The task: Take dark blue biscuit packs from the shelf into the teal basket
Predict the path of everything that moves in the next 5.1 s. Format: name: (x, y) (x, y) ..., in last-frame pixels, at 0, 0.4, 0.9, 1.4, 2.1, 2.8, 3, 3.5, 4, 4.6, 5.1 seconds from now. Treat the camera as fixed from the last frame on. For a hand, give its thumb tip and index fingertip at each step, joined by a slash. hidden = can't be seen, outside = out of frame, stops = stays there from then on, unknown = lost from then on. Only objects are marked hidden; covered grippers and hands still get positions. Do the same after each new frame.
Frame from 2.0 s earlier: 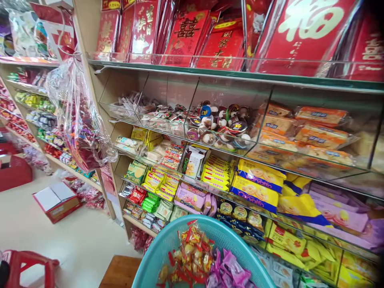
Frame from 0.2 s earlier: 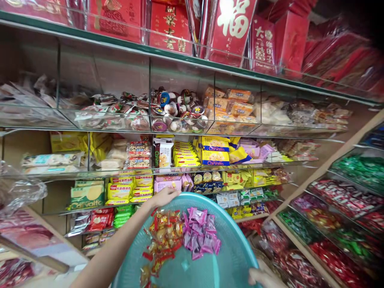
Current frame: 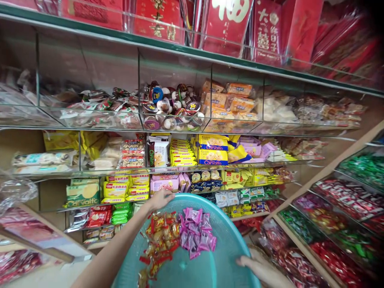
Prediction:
teal plastic basket: (185, 252) (188, 258) (174, 266) (170, 262) (165, 258) (180, 240) (184, 236) (181, 236) (181, 241) (180, 246) (180, 251)
bunch of dark blue biscuit packs: (205, 176) (205, 176) (205, 176) (205, 176) (205, 176) (204, 178) (203, 178) (203, 179) (204, 180) (207, 179) (214, 211)
left hand: (176, 196)/(173, 203) (182, 197)/(180, 202) (172, 206)/(171, 212) unknown
right hand: (243, 260)/(235, 254) outside/(150, 287) (164, 240)/(159, 231) (157, 233)/(153, 227) (201, 192)/(198, 184) (198, 180)/(193, 173) (198, 181)/(196, 178) (209, 182)/(204, 175) (210, 180)/(205, 175) (213, 183)/(205, 175) (218, 219)/(211, 199)

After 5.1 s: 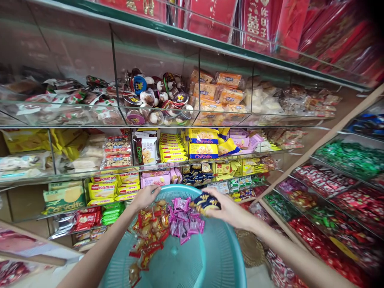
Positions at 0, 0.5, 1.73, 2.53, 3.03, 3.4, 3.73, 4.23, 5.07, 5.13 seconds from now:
teal plastic basket: (174, 244) (175, 247) (175, 249) (172, 242) (172, 237) (174, 233) (177, 232) (177, 238) (176, 233) (176, 233)
bunch of dark blue biscuit packs: (205, 203) (203, 265) (200, 269) (199, 250) (200, 238) (201, 246) (203, 243) (204, 247) (203, 242) (203, 242)
right hand: (209, 212)/(202, 192) (210, 279)/(191, 253) (201, 267)/(191, 249) outside/(181, 282) (186, 263)/(189, 264) (185, 230)/(184, 228) (201, 186)/(199, 189) (205, 172)/(208, 165) (213, 171)/(215, 165) (216, 173)/(218, 166)

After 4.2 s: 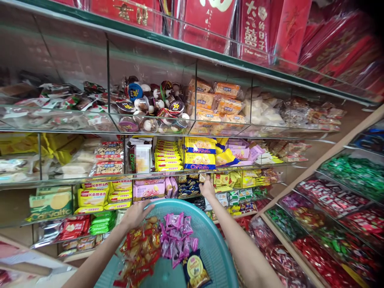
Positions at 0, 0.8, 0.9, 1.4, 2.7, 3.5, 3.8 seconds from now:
dark blue biscuit pack: (203, 178) (207, 178) (210, 183) (205, 232) (199, 252) (197, 257) (198, 257)
right hand: (203, 183)/(206, 175) (211, 182)/(213, 175) (214, 184)/(216, 177) (210, 227)/(210, 214) (188, 287)/outside (196, 179)/(198, 173) (191, 175)/(195, 171)

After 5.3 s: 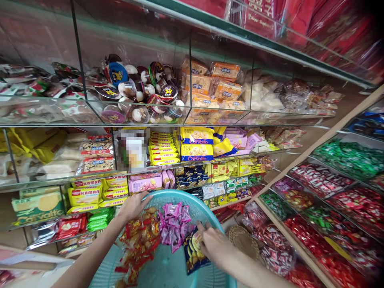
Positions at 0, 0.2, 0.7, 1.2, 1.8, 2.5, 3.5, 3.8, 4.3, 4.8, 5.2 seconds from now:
teal plastic basket: (163, 248) (162, 247) (163, 247) (165, 242) (164, 242) (164, 246) (164, 247) (164, 245) (164, 249) (163, 252) (161, 256)
dark blue biscuit pack: (199, 242) (200, 245) (204, 241) (203, 245) (203, 245) (204, 247) (199, 248) hidden hidden hidden (199, 255)
dark blue biscuit pack: hidden hidden hidden hidden (184, 172) (197, 193) (205, 242) (206, 233) (207, 240) (206, 242) (206, 250)
right hand: (205, 241)/(197, 222) (201, 235)/(197, 230) (189, 283)/(192, 278) (186, 182)/(182, 180) (178, 171)/(181, 170) (199, 192)/(202, 181) (209, 236)/(202, 225) (181, 268)/(180, 252) outside/(194, 271) outside/(185, 275) (204, 239)/(201, 218)

